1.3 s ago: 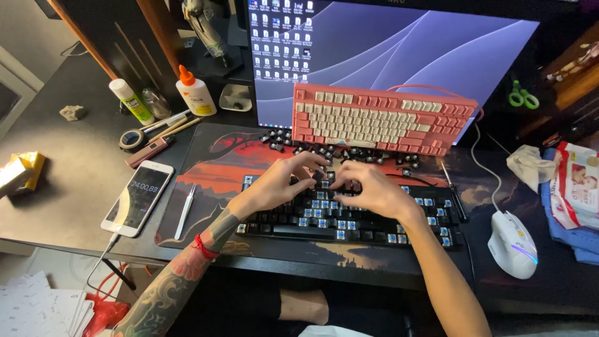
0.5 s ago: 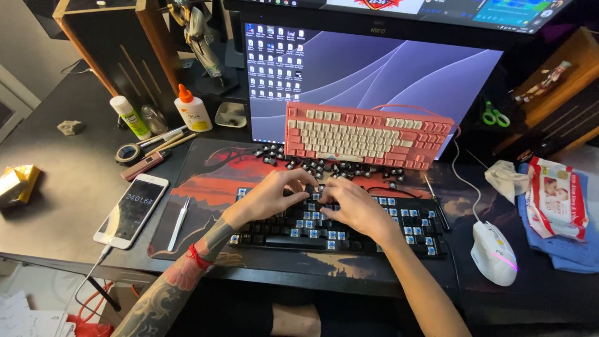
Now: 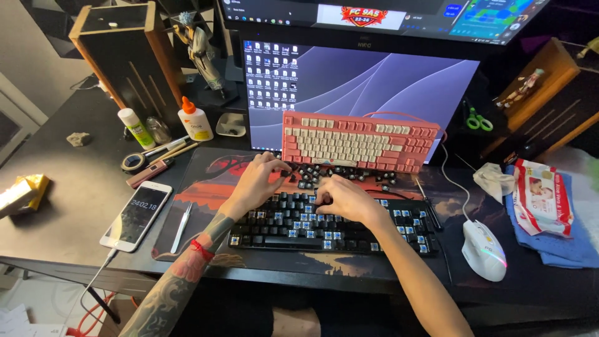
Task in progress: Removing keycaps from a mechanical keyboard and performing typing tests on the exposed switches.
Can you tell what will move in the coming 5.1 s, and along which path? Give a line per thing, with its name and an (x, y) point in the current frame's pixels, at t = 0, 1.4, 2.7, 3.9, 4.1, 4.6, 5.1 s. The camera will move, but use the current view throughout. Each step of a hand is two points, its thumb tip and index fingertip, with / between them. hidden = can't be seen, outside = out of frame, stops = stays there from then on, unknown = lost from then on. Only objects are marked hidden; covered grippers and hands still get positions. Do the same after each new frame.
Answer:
black modifier keycap: hidden (268, 166) (290, 167) (297, 169) (326, 172) (359, 219) (305, 243)
left hand: (283, 181)/(288, 171) (269, 174)/(270, 166) (292, 172)/(292, 164) (291, 173)/(297, 157) (284, 170)/(292, 155) (273, 159)/(280, 145) (268, 160)/(270, 149)
right hand: (318, 212)/(323, 207) (316, 183)/(309, 174) (297, 175)/(289, 163) (305, 172)/(311, 160) (328, 175)/(329, 165) (361, 224)/(359, 215) (304, 250)/(301, 240)

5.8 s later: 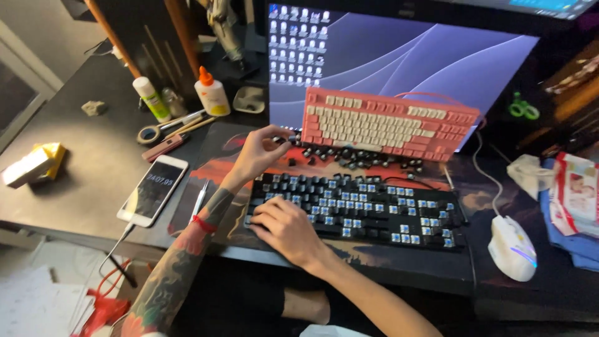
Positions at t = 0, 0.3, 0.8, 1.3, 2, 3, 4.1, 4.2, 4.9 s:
small black keycap: (292, 139) (291, 140) (295, 140) (312, 148) (313, 152) (317, 159) (368, 198) (369, 196) (380, 188)
left hand: (290, 145)/(294, 134) (289, 144)/(294, 133) (295, 145)/(299, 139) (308, 157)/(315, 141) (310, 158)/(313, 139) (316, 166)/(318, 142) (318, 160)/(319, 179) (319, 167)/(321, 175) (346, 211)/(348, 199)
right hand: (251, 224)/(255, 223) (248, 224)/(257, 228) (251, 229)/(257, 227) (317, 156)/(315, 139) (316, 158)/(313, 148) (318, 166)/(309, 151) (370, 203)/(366, 193) (370, 201)/(366, 193) (382, 193)/(378, 184)

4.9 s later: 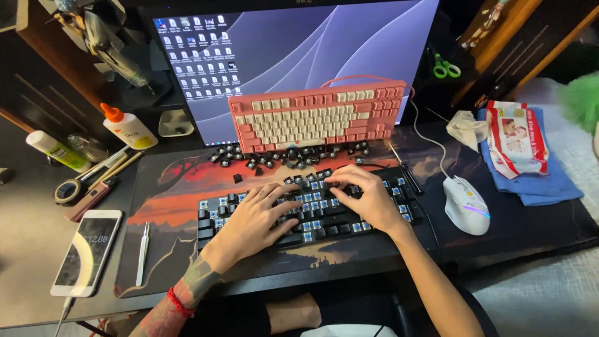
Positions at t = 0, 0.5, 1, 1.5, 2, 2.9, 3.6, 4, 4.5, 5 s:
small black keycap: (328, 184) (324, 185) (315, 194) (312, 194) (308, 197) (307, 195) hidden hidden hidden hidden
small black keycap: hidden hidden hidden hidden hidden hidden hidden (267, 157) (273, 163) (276, 178)
left hand: (299, 219)/(299, 205) (296, 216)/(299, 204) (303, 213)/(305, 199) (292, 206)/(292, 194) (284, 201)/(283, 193) (235, 178)/(238, 174) (233, 181)/(233, 174) stops
right hand: (332, 189)/(326, 180) (328, 188)/(323, 180) (320, 196)/(315, 190) (317, 198)/(312, 190) (310, 200)/(308, 196) (312, 203)/(316, 207) (266, 153)/(282, 160) (273, 154)/(287, 162) (277, 161)/(286, 165) (279, 181)/(276, 180)

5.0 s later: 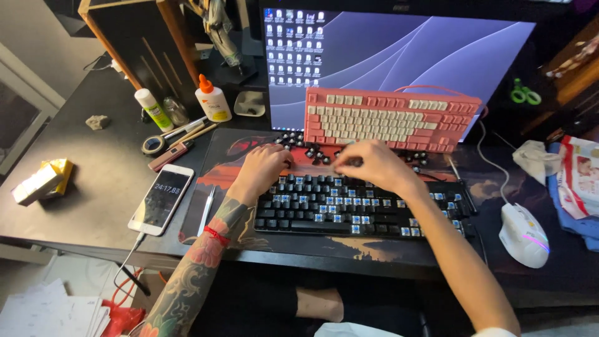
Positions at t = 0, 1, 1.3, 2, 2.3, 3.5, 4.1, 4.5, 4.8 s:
small black keycap: (287, 164) (295, 160) (290, 161) (291, 162) (290, 162) (325, 160) (329, 163) stops
left hand: (288, 166)/(288, 161) (294, 165)/(294, 156) (288, 165)/(289, 159) (288, 167)/(289, 160) (287, 167)/(290, 160) (321, 165)/(325, 146) (321, 167)/(327, 153) (321, 169)/(326, 156) (320, 169)/(327, 159)
right hand: (339, 172)/(336, 171) (340, 182)/(342, 182) (340, 182)/(339, 183) (341, 182)/(336, 175) (342, 181)/(335, 175) (334, 172)/(329, 164) (332, 168)/(327, 156) (330, 172)/(327, 160) (330, 174)/(326, 162)

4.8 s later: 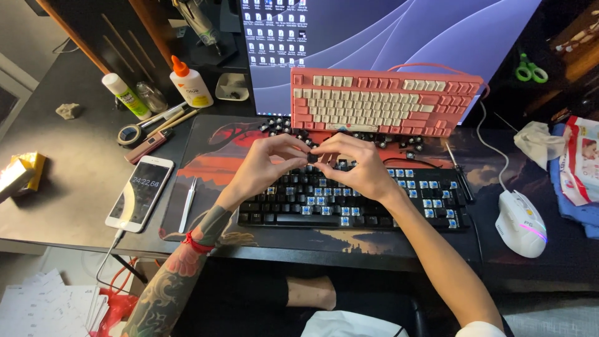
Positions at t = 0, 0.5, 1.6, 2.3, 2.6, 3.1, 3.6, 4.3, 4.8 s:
small black keycap: (312, 158) (312, 162) (309, 205) hidden hidden hidden hidden hidden hidden
small black keycap: hidden hidden hidden hidden (306, 146) (313, 165) (328, 157) (362, 167) (361, 169)
left hand: (305, 161)/(312, 149) (305, 164)/(313, 151) (283, 141)/(291, 137) (297, 147)/(297, 145) (300, 151)/(301, 147) (308, 167)/(319, 146) (308, 163)/(318, 153) (309, 166)/(314, 166) (309, 169)/(316, 164)
right hand: (316, 165)/(311, 153) (316, 167)/(313, 157) (309, 211)/(313, 211) (301, 217)/(317, 219) (306, 207)/(320, 212) (317, 174)/(313, 157) (332, 164)/(325, 152) (367, 171)/(357, 163) (367, 172)/(362, 171)

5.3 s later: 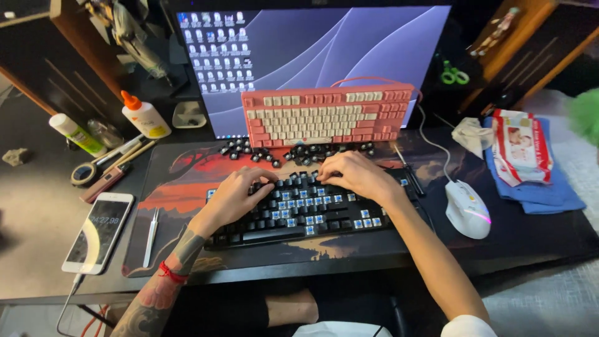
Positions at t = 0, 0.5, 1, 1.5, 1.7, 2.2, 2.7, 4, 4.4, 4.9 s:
white wired mouse: (467, 210) (462, 199) (477, 200) (478, 197) (478, 197) (479, 196) (473, 198) (471, 209) stops
left hand: (271, 184)/(277, 178) (273, 187)/(280, 180) (273, 184)/(280, 180) (272, 188)/(279, 178) (272, 188)/(279, 178) (272, 187)/(280, 178) (273, 186)/(281, 177) (298, 160)/(290, 142) (298, 160)/(286, 137) (295, 160)/(284, 137)
right hand: (324, 182)/(324, 181) (447, 205)/(453, 174) (462, 204)/(468, 183) (464, 204)/(472, 184) (463, 205)/(472, 184) (464, 204)/(471, 184) (459, 209)/(463, 187) (328, 148)/(320, 134) (321, 155)/(318, 129) (335, 153)/(338, 126)

